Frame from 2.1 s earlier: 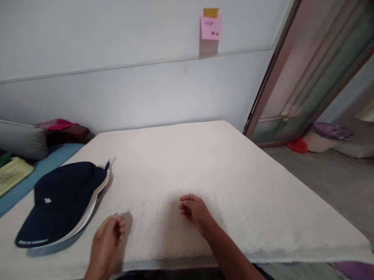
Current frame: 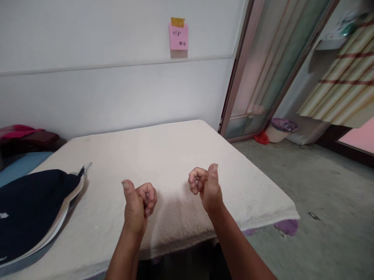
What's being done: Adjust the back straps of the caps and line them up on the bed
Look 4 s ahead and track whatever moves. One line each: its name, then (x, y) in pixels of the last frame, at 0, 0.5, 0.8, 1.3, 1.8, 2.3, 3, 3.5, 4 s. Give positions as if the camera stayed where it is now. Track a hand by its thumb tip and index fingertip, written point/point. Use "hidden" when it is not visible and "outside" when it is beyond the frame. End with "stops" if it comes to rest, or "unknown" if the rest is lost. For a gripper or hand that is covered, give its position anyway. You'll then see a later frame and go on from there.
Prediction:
left hand: (123, 183)/(151, 201) (118, 186)/(148, 204) (118, 186)/(146, 206) (115, 186)/(144, 205) (115, 201)/(111, 200) (45, 242)/(35, 245) (40, 246)/(37, 246) (44, 237)/(44, 236) (45, 229)/(54, 218)
right hand: (216, 164)/(192, 182) (209, 167)/(185, 187) (202, 169)/(181, 190) (198, 169)/(179, 189) (172, 197)/(173, 203) (163, 207)/(164, 212) (159, 210)/(160, 215) stops

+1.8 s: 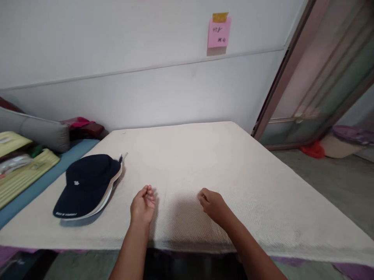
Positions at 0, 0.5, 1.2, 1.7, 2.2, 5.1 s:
left hand: (150, 189)/(148, 188) (99, 209)/(93, 209) (95, 211)/(94, 211) (97, 205)/(98, 204) (98, 199)/(104, 192) (60, 189)/(62, 185)
right hand: (202, 197)/(203, 203) (192, 205)/(193, 210) (188, 206)/(188, 211) stops

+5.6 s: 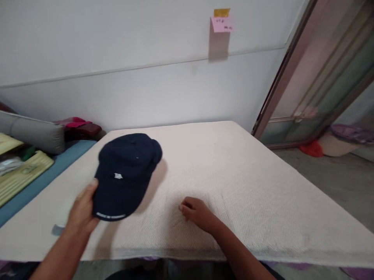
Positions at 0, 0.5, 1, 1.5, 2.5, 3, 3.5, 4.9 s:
navy baseball cap: (125, 173) (203, 215) (190, 218) (196, 235) (198, 234) (199, 236) (199, 238) (200, 240)
left hand: (102, 183)/(107, 177) (176, 202)/(186, 202) (165, 191)/(168, 192) (183, 207)/(184, 200) (188, 191)/(191, 188) (191, 191)/(194, 193) (192, 194)/(197, 194) (195, 195)/(199, 198)
right hand: (182, 205)/(184, 212) (220, 184)/(213, 181) (214, 212)/(200, 200) (215, 196)/(207, 190) (213, 183)/(210, 187) (209, 192)/(211, 197) (210, 194)/(210, 202) (207, 193)/(209, 198)

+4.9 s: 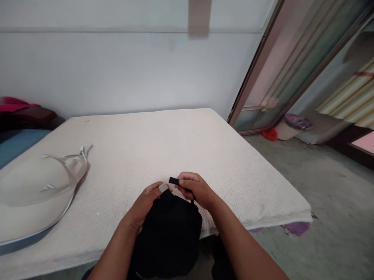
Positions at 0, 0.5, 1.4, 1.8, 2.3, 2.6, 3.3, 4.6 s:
left hand: (167, 186)/(171, 188) (167, 186)/(172, 187) (170, 189)/(171, 193) (170, 188)/(172, 194) (169, 190)/(171, 193) (169, 191)/(169, 196) (172, 193)/(173, 195) (170, 192)/(173, 192)
right hand: (179, 182)/(181, 187) (176, 183)/(178, 189) (177, 185)/(179, 193) (177, 188)/(181, 195) (175, 188)/(179, 195) (175, 190)/(179, 196) (176, 189)/(178, 192) (176, 188)/(179, 193)

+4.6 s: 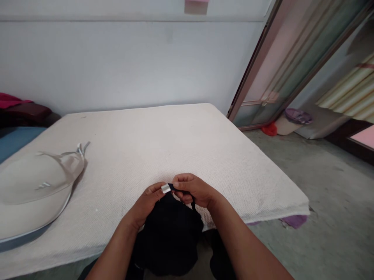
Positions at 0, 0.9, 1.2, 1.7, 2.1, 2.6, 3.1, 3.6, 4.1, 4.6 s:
left hand: (168, 188)/(171, 188) (167, 187)/(169, 187) (167, 187)/(168, 189) (168, 187)/(170, 191) (169, 190)/(170, 196) (172, 192)/(178, 193) (171, 192)/(177, 189) (167, 188)/(173, 189) (169, 193)/(171, 193) (167, 192)/(170, 194)
right hand: (174, 184)/(177, 189) (173, 183)/(174, 186) (173, 184)/(174, 186) (174, 187)/(174, 187) (174, 190)/(176, 190) (172, 189)/(167, 186) (175, 185)/(170, 181) (175, 182)/(173, 189) (175, 188)/(177, 191) (173, 188)/(171, 185)

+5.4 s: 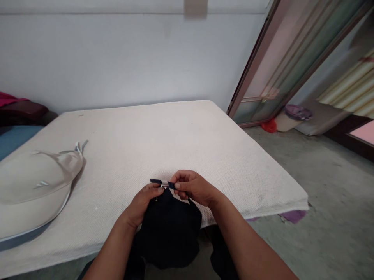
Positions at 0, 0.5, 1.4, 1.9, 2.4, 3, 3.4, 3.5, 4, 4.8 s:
navy baseball cap: (170, 229) (171, 231) (171, 233) (171, 233) (170, 234) (171, 235) (166, 218) (168, 217) (174, 214) (140, 177)
left hand: (165, 189)/(168, 187) (167, 191)/(168, 192) (169, 198)/(172, 194) (167, 192)/(171, 192) (164, 187)/(168, 201) (169, 193)/(170, 203) unknown
right hand: (175, 187)/(174, 184) (174, 185)/(175, 184) (172, 189)/(170, 186) (173, 189)/(169, 186) (173, 195)/(170, 192) (171, 192)/(170, 191) (176, 181)/(175, 184) (181, 174)/(179, 176) (190, 162)/(189, 161) (177, 187)/(170, 182)

